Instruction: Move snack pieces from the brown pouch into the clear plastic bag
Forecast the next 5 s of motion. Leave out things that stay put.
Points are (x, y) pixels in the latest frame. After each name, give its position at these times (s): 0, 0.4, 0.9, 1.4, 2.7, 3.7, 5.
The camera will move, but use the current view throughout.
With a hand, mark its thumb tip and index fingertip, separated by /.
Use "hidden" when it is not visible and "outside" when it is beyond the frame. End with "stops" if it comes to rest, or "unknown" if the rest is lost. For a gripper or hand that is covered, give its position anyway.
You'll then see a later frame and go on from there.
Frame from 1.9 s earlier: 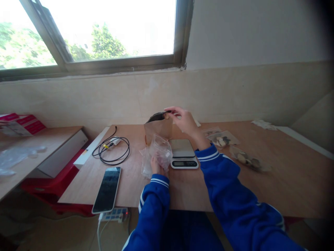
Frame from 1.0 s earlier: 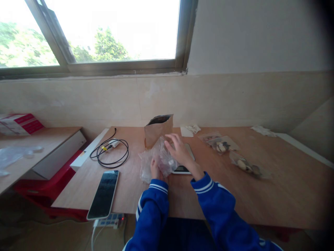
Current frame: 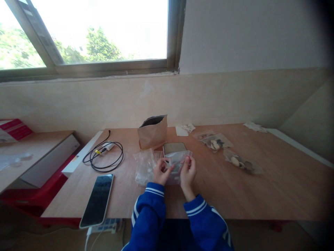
empty clear plastic bag: (176, 166) (176, 167) (179, 168) (146, 158) (148, 166) stops
clear bag of snack pieces: (242, 163) (242, 163) (242, 163) (242, 163) (224, 167) (187, 191) (188, 183)
left hand: (173, 166)/(165, 160) (172, 164)/(170, 162) (178, 169)/(176, 164) (146, 158)/(142, 154) (165, 171)/(165, 161) (186, 182)/(181, 187) (166, 175)/(170, 187)
right hand: (189, 160)/(186, 155) (187, 161)/(183, 158) (190, 161)/(186, 159) (210, 159)/(210, 152) (242, 166)/(247, 161) (186, 187)/(188, 197) (209, 180)/(208, 194)

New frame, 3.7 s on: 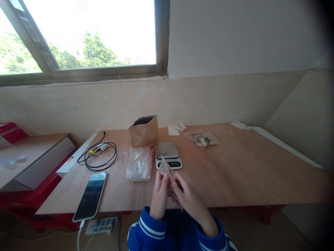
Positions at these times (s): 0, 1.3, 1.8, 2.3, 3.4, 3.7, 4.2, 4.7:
clear bag of snack pieces: (171, 183) (173, 175) (161, 171) (168, 171) (169, 172) (168, 172) (170, 173) (163, 159)
handful of dark snack pieces: hidden hidden hidden hidden (168, 175) (168, 174) (176, 165) (169, 149)
left hand: (169, 174)/(167, 180) (153, 170)/(158, 180) (159, 167)/(171, 167) (162, 167)/(168, 162) (165, 169)/(169, 166) (165, 168)/(168, 165) (163, 167)/(170, 163) (154, 158)/(161, 155)
right hand: (170, 179)/(172, 188) (188, 171)/(189, 184) (177, 172)/(174, 171) (166, 174)/(163, 163) (167, 178)/(165, 169) (167, 176)/(165, 168) (172, 166)/(177, 158) (165, 151)/(167, 142)

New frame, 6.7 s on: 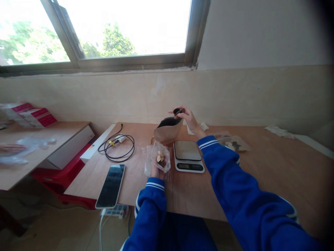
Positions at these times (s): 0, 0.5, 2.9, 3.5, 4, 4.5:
right hand: (177, 113)/(176, 111) (173, 118)/(171, 114) (165, 116)/(164, 112) (171, 115)/(171, 114) (168, 132)/(165, 130) (164, 171)/(161, 168)

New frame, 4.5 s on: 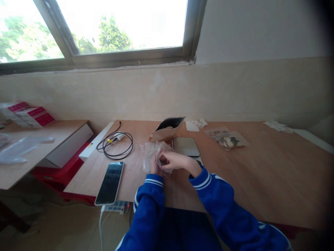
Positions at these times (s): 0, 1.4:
small brown snack pieces: (163, 160) (170, 157)
right hand: (162, 168)/(159, 165) (166, 164)/(163, 159)

